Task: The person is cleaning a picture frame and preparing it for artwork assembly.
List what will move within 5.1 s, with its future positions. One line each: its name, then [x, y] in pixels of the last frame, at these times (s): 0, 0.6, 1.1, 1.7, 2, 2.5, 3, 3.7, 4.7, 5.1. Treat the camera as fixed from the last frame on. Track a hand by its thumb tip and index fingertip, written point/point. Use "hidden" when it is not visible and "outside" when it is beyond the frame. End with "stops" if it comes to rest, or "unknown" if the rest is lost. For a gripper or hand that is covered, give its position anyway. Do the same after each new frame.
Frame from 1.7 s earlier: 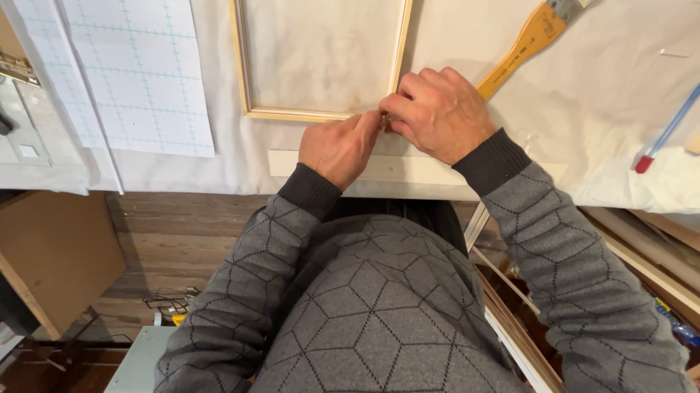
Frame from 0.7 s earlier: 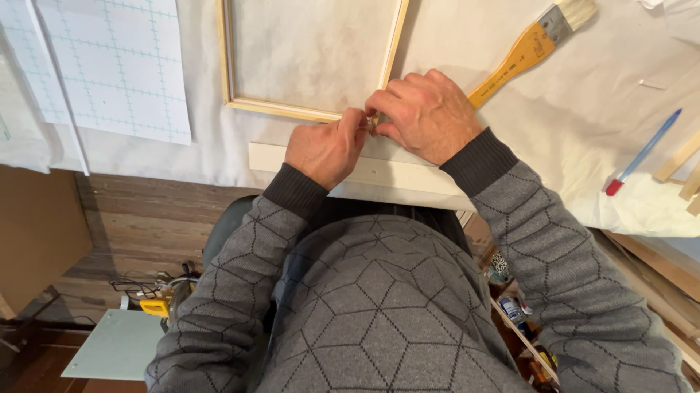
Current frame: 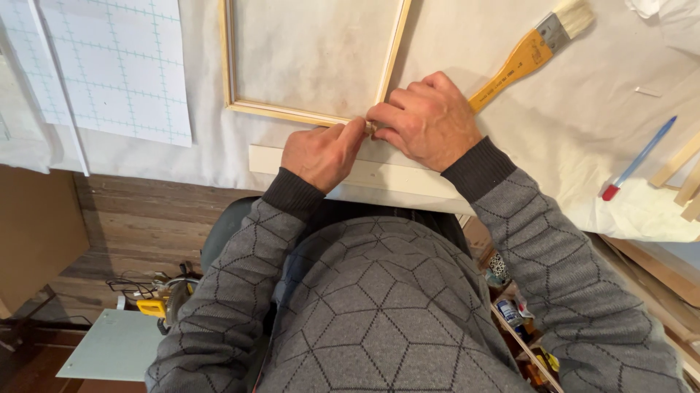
black and yellow utility knife: hidden hidden hidden hidden hidden [480, 171] [454, 195] [445, 191] [451, 194] [452, 193]
short thin white strip: [300, 111] [297, 113] [298, 114] [306, 114] [312, 151] [401, 154] [404, 159] [402, 163] [407, 167] [406, 167]
left hand: [361, 135]/[357, 132] [358, 137]/[362, 131] [360, 138]/[359, 128] [357, 138]/[359, 114] [371, 168]/[381, 153] [393, 159]/[404, 150] [405, 164]/[415, 150] [401, 165]/[416, 150] [406, 172]/[421, 154] [407, 173]/[419, 154]
right hand: [375, 138]/[378, 118] [372, 136]/[376, 116] [374, 137]/[377, 117] [380, 137]/[388, 132] [424, 162]/[439, 147] [470, 187]/[492, 161] [432, 197]/[457, 164] [424, 193]/[447, 159] [428, 195]/[452, 164] [430, 195]/[452, 164]

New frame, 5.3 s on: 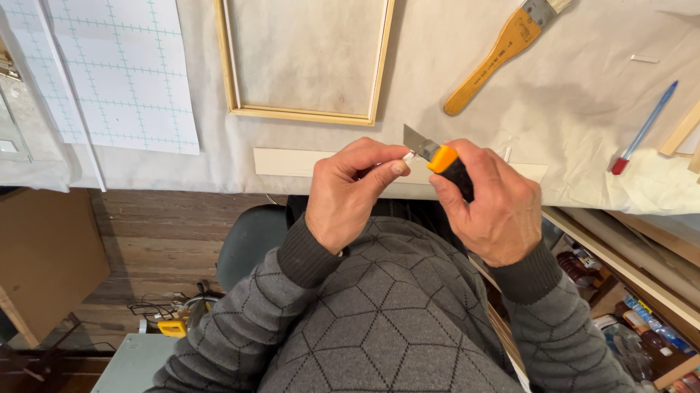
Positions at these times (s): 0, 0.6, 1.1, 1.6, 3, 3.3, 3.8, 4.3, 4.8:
black and yellow utility knife: [451, 168] [536, 152] [516, 158] stops
short thin white strip: [407, 158] [398, 161] [350, 204] [339, 106] [262, 116] [260, 114] [257, 114] [255, 114] [272, 116]
left hand: [400, 165]/[407, 152] [393, 164]/[395, 146] [338, 203]/[329, 201] [217, 266]/[208, 242] [322, 138]/[331, 127] [322, 136]/[325, 130] [322, 134]/[326, 123] [324, 138]/[329, 123] [246, 124]/[235, 118]
right hand: [432, 175]/[454, 143] [516, 153]/[547, 137] [369, 204]/[368, 193] [407, 112]/[410, 107] [355, 139]/[354, 122] [355, 138]/[356, 122] [348, 135]/[350, 122] stops

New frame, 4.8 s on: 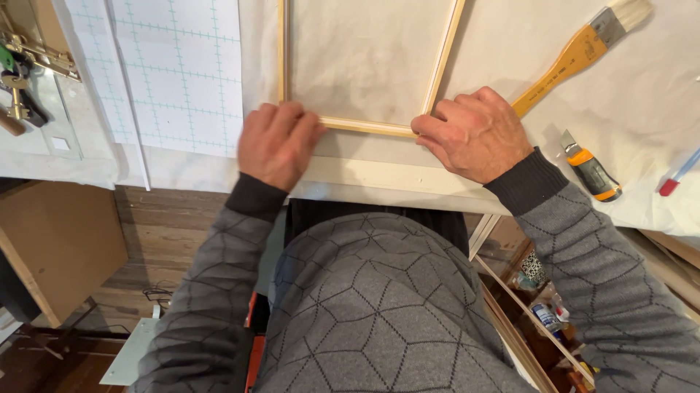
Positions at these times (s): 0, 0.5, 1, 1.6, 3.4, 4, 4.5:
light wooden picture frame: [365, 52] [365, 52] [365, 52] [365, 52] [368, 12] [416, 26] [435, 31]
short thin white strip: [355, 122] [355, 121] [362, 126] [362, 126] [351, 134] [300, 4] [318, 11]
long thin white strip: [443, 52] [443, 52] [443, 52] [443, 52] hidden [392, 113] [420, 118]
left hand: [321, 128]/[312, 122] [306, 125]/[297, 119] [301, 127]/[288, 116] [348, 133]/[333, 136] [335, 162]/[345, 152] [306, 56]/[278, 8] [318, 97]/[298, 51]
right hand: [421, 142]/[427, 131] [422, 143]/[427, 128] [434, 145]/[456, 111] [439, 147]/[467, 115] outside [501, 118]/[516, 114] [527, 139]/[536, 105]

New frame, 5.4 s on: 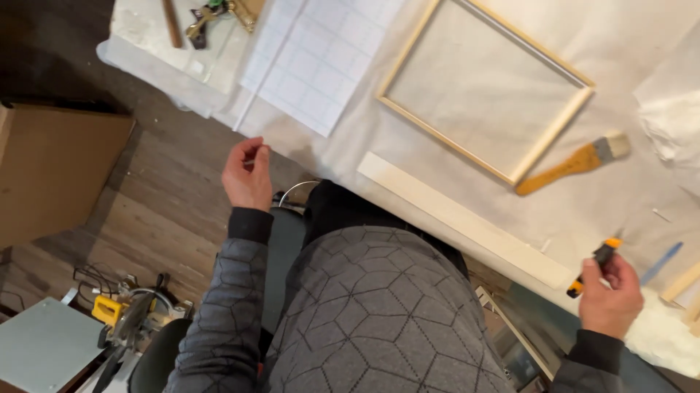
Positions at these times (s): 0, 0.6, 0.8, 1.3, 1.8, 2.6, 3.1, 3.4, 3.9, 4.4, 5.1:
black and yellow utility knife: [596, 264] [231, 118] [211, 112] [205, 111] [201, 111] [206, 111] [204, 110] [213, 109] [392, 130] [528, 215] [519, 147]
tiny white tape piece: hidden hidden hidden hidden hidden hidden [169, 55] [177, 59] [375, 75] [423, 89] [487, 108]
left hand: [264, 150]/[261, 143] [169, 84]/[134, 54] [162, 84]/[131, 55] [160, 87]/[149, 65] [152, 83]/[152, 59] [152, 82]/[139, 54] [152, 80]/[144, 56] [156, 82]/[150, 57] [201, 83]/[195, 71] [408, 138]/[411, 131] [458, 151]/[461, 146]
right hand: [584, 262]/[603, 257] [231, 119]/[242, 118] [206, 109]/[220, 110] [198, 110]/[214, 111] [193, 110]/[208, 110] [198, 110]/[213, 110] [197, 109]/[209, 110] [209, 111]/[219, 107] [391, 132]/[396, 122] [518, 219]/[523, 213] [515, 157]/[541, 149]

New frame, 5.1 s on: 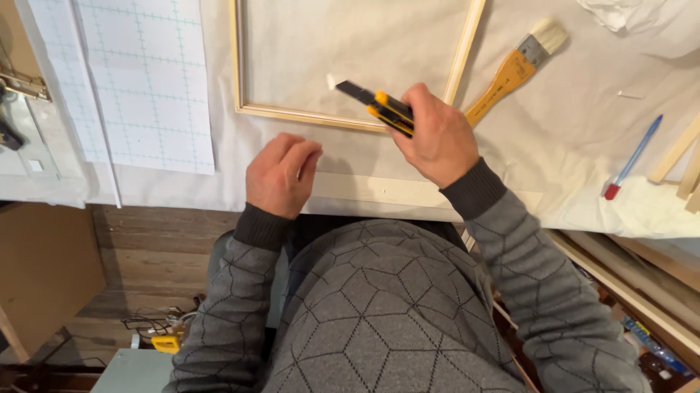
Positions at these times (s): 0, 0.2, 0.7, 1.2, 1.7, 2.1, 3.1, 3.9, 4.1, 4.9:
black and yellow utility knife: [392, 111] [376, 102] [368, 112] [404, 119] [376, 127] [364, 126] [389, 141] [430, 198] [441, 228] [399, 249]
long thin white strip: [341, 117] [341, 117] [341, 117] [341, 117] [341, 117] [341, 117] [342, 105] [353, 137] [347, 148] [329, 131]
tiny white tape piece: [331, 82] [312, 81] [304, 106] [346, 102] [315, 126] [306, 130] [328, 132] [398, 142] [398, 187] [336, 213]
left hand: [317, 152]/[315, 147] [315, 163]/[313, 158] [318, 148]/[316, 144] [313, 142]/[311, 137] [276, 151]/[274, 146] [253, 166]/[249, 163] [248, 63]/[235, 46] [366, 168]/[379, 158] [352, 179]/[366, 171] [327, 184]/[348, 181]
right hand: [391, 125]/[412, 107] [379, 117]/[398, 95] [386, 125]/[389, 102] [407, 127]/[424, 111] [396, 134]/[398, 115] [387, 126]/[391, 115] [405, 151]/[415, 134] [408, 225]/[429, 203] [431, 246]/[450, 226] [383, 261]/[419, 243]

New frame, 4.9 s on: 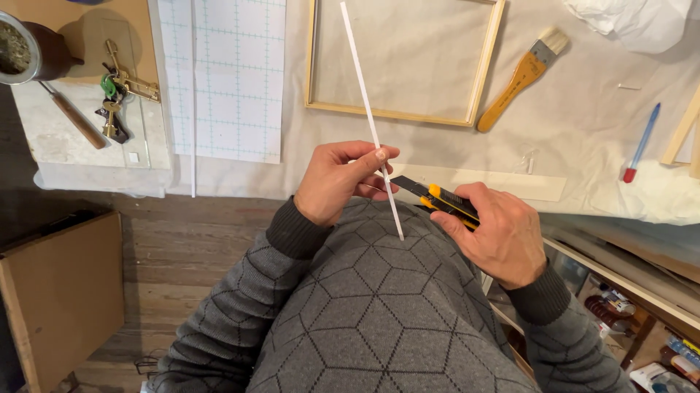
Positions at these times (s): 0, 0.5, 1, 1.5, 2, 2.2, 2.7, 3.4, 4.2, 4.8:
black and yellow utility knife: [444, 203] [440, 199] [437, 201] [437, 206] [437, 207] [437, 208] [437, 208] [496, 167] [483, 159] [407, 175]
long thin white strip: [372, 122] [368, 121] [363, 121] [359, 130] [357, 130] [356, 131] [366, 125] [497, 140] [446, 97] [424, 90]
left hand: [380, 152]/[394, 155] [376, 154]/[388, 157] [373, 156]/[385, 158] [375, 177]/[389, 163] [377, 175]/[389, 169] [376, 174]/[388, 168] [375, 169]/[385, 161] [406, 177]/[407, 175] [389, 170]/[395, 165] [371, 169]/[379, 162]
right hand: [431, 215]/[460, 196] [427, 212]/[454, 194] [424, 212]/[450, 196] [425, 216]/[450, 201] [425, 218]/[450, 203] [425, 218]/[450, 204] [424, 221]/[451, 205] [443, 158]/[473, 164] [489, 155]/[485, 134] [393, 172]/[402, 171]

